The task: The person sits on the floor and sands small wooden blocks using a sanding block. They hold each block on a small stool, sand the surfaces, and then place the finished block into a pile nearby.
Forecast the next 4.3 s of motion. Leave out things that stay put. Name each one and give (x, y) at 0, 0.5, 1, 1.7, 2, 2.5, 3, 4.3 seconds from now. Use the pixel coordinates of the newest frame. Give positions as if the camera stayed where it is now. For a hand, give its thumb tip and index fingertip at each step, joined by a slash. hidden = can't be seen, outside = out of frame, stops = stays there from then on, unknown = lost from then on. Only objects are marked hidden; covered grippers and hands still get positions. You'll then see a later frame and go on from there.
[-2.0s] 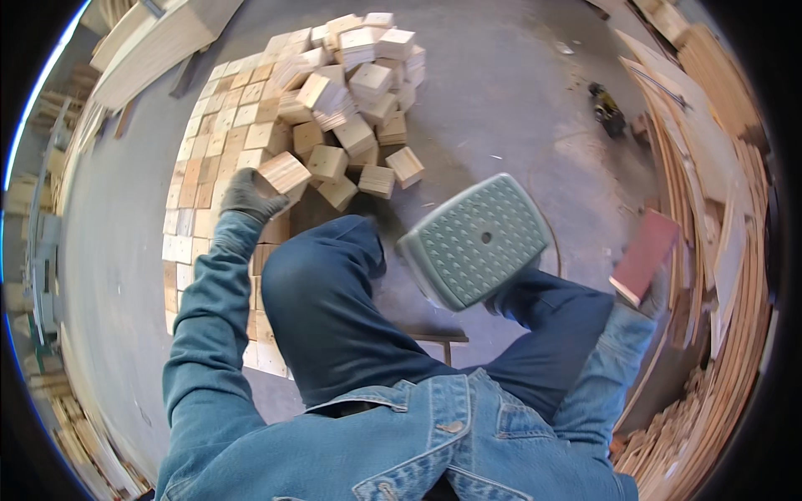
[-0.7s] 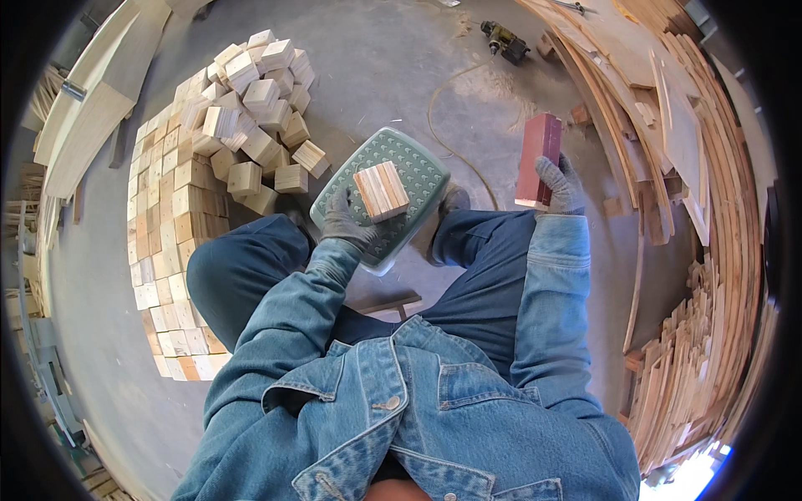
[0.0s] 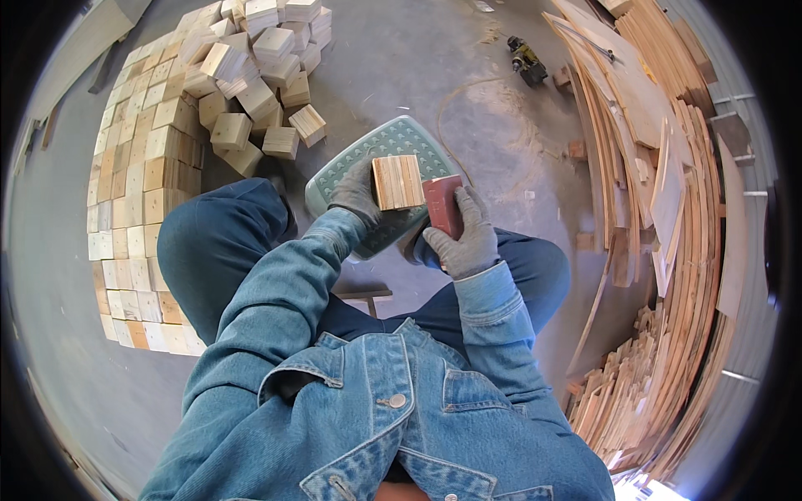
red sanding block: (445, 208) (415, 180) (422, 210) (406, 194) (403, 206) (407, 198) (403, 150) (440, 217)
right hand: (428, 234)/(459, 190) (405, 199)/(414, 161) (408, 236)/(421, 195) (397, 217)/(404, 176) (397, 233)/(398, 194) (394, 223)/(401, 182) (394, 174)/(401, 137) (423, 240)/(442, 203)

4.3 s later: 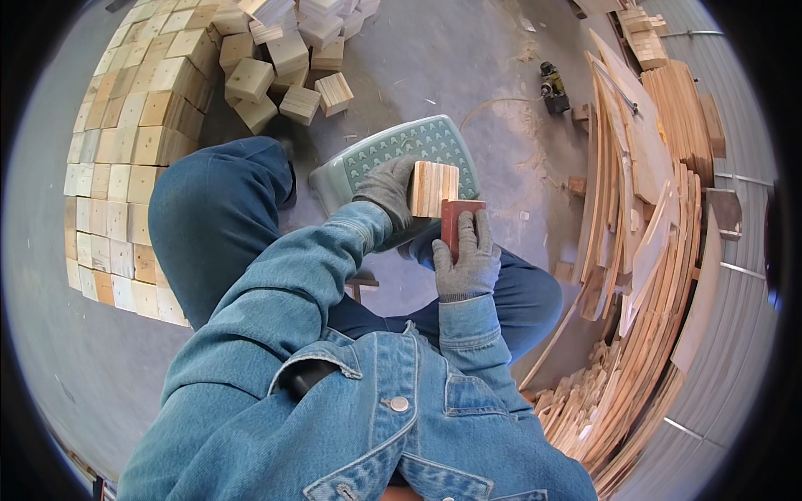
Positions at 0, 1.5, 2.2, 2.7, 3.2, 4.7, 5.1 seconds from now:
small wooden block: (434, 189) (436, 190) (437, 188) (436, 190) (436, 185) (425, 163) (420, 165)
red sanding block: (462, 228) (463, 223) (468, 185) (467, 200) (452, 223) (458, 195) (457, 208)
left hand: (431, 211)/(422, 166) (429, 209)/(422, 164) (431, 208)/(423, 166) (434, 210)/(424, 166) (429, 212)/(421, 162) (419, 209)/(407, 153) (407, 207)/(389, 152)
right hand: (440, 246)/(468, 215) (456, 221)/(481, 195) (464, 179)/(474, 158) (463, 195)/(477, 173) (430, 245)/(453, 208) (446, 198)/(465, 175) (448, 211)/(469, 188)

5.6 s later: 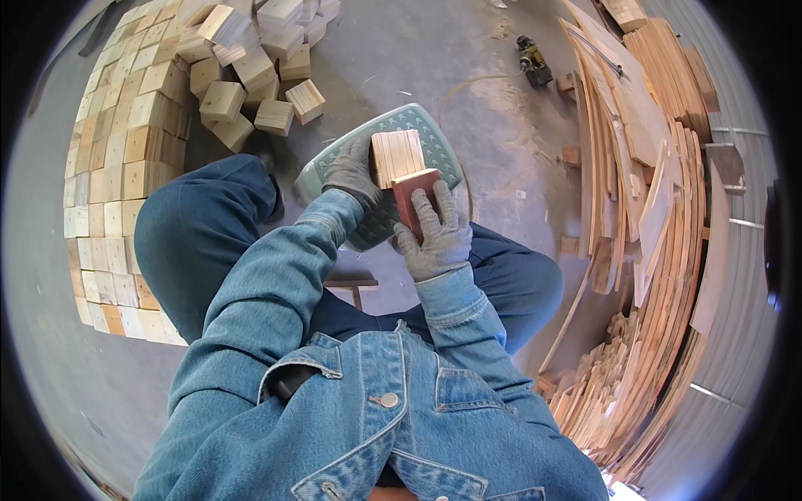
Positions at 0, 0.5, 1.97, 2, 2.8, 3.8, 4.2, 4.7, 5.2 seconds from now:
small wooden block: (399, 157) (392, 162) (395, 172) (397, 170) (406, 153) (405, 166) (412, 166) stops
red sanding block: (420, 203) (414, 128) (414, 125) (415, 117) (421, 199) (423, 107) (433, 209) (428, 121) (442, 211)
left hand: (389, 181)/(370, 131) (394, 187)/(378, 137) (406, 192)/(394, 143) (407, 194)/(395, 144) (403, 174)/(388, 134) (408, 190)/(391, 139) (404, 191)/(389, 144) stops
right hand: (401, 232)/(417, 193) (396, 153)/(413, 117) (401, 146)/(416, 112) (401, 142)/(416, 109) (413, 230)/(418, 194) (410, 130)/(427, 98) (415, 234)/(432, 196) (417, 133)/(434, 102) (428, 225)/(449, 189)

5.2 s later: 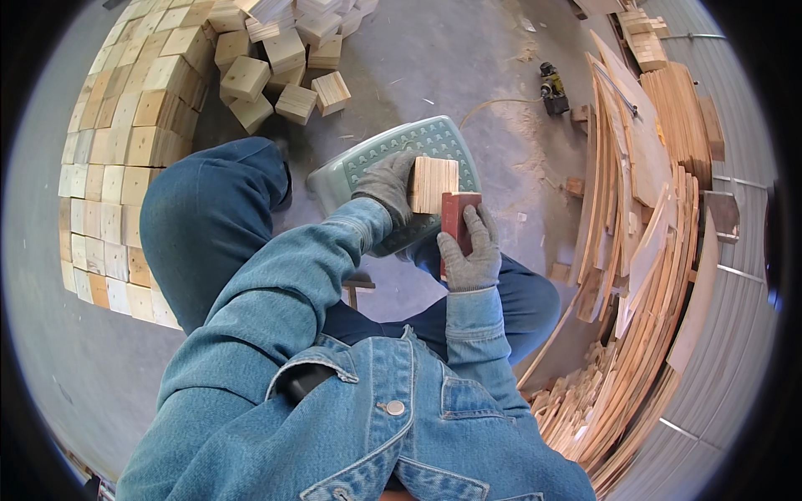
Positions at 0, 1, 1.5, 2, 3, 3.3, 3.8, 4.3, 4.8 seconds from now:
small wooden block: (434, 184) (422, 182) (422, 186) (415, 187) (421, 189) (420, 186) (416, 185) (418, 184) (424, 175)
red sanding block: (459, 228) (447, 197) (452, 166) (440, 164) (448, 142) (449, 162) (444, 182) (445, 188) (440, 162)
right hand: (442, 239)/(468, 208) (430, 220)/(453, 182) (434, 190)/(456, 157) (424, 187)/(443, 151) (430, 165)/(449, 134) (430, 183)/(450, 150) (426, 205)/(445, 171) (424, 212)/(446, 175) (421, 187)/(442, 153)

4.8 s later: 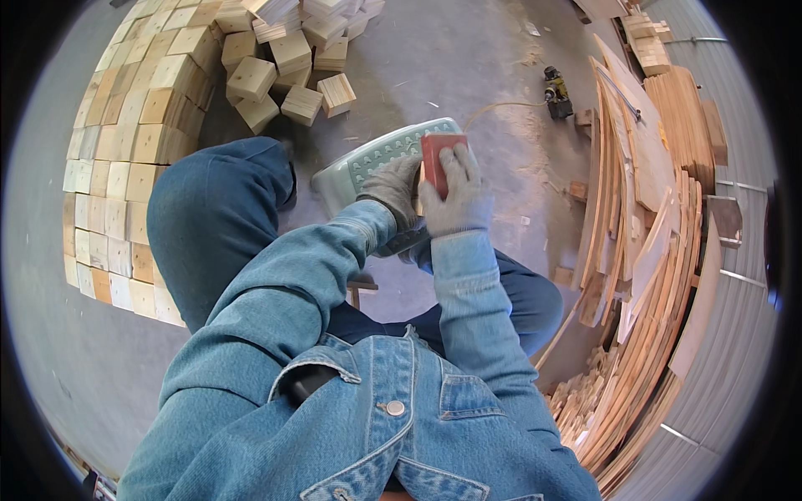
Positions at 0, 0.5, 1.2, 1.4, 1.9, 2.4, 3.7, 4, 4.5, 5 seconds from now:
small wooden block: (428, 176) (435, 167) (422, 192) (419, 185) (425, 175) (431, 165) hidden hidden (432, 165) hidden
red sanding block: (444, 163) (441, 200) (448, 151) (443, 182) (442, 172) (442, 197) (445, 193) (447, 157) (445, 196) (448, 163)
right hand: (425, 187)/(445, 153) (422, 227)/(443, 189) (426, 174)/(449, 143) (423, 210)/(446, 174) (424, 197)/(444, 163) (423, 223)/(446, 186) (424, 219)/(445, 185) (426, 180)/(448, 149) (425, 224)/(446, 189) (427, 186)/(449, 154)

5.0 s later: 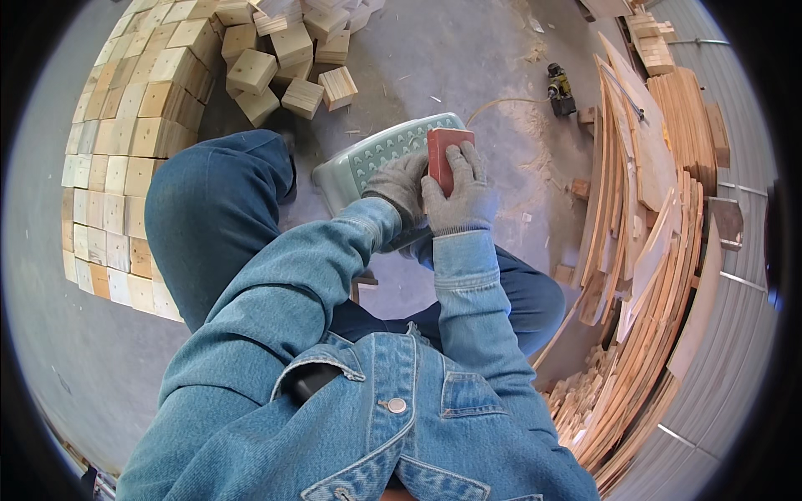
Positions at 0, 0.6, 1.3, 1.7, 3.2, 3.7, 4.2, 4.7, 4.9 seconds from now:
red sanding block: (451, 159) (450, 180) (450, 191) (451, 164) (454, 167) stops
right hand: (429, 182)/(453, 151) (429, 205)/(451, 171) (429, 218)/(451, 183) (431, 188)/(452, 156) (432, 192)/(455, 159) stops

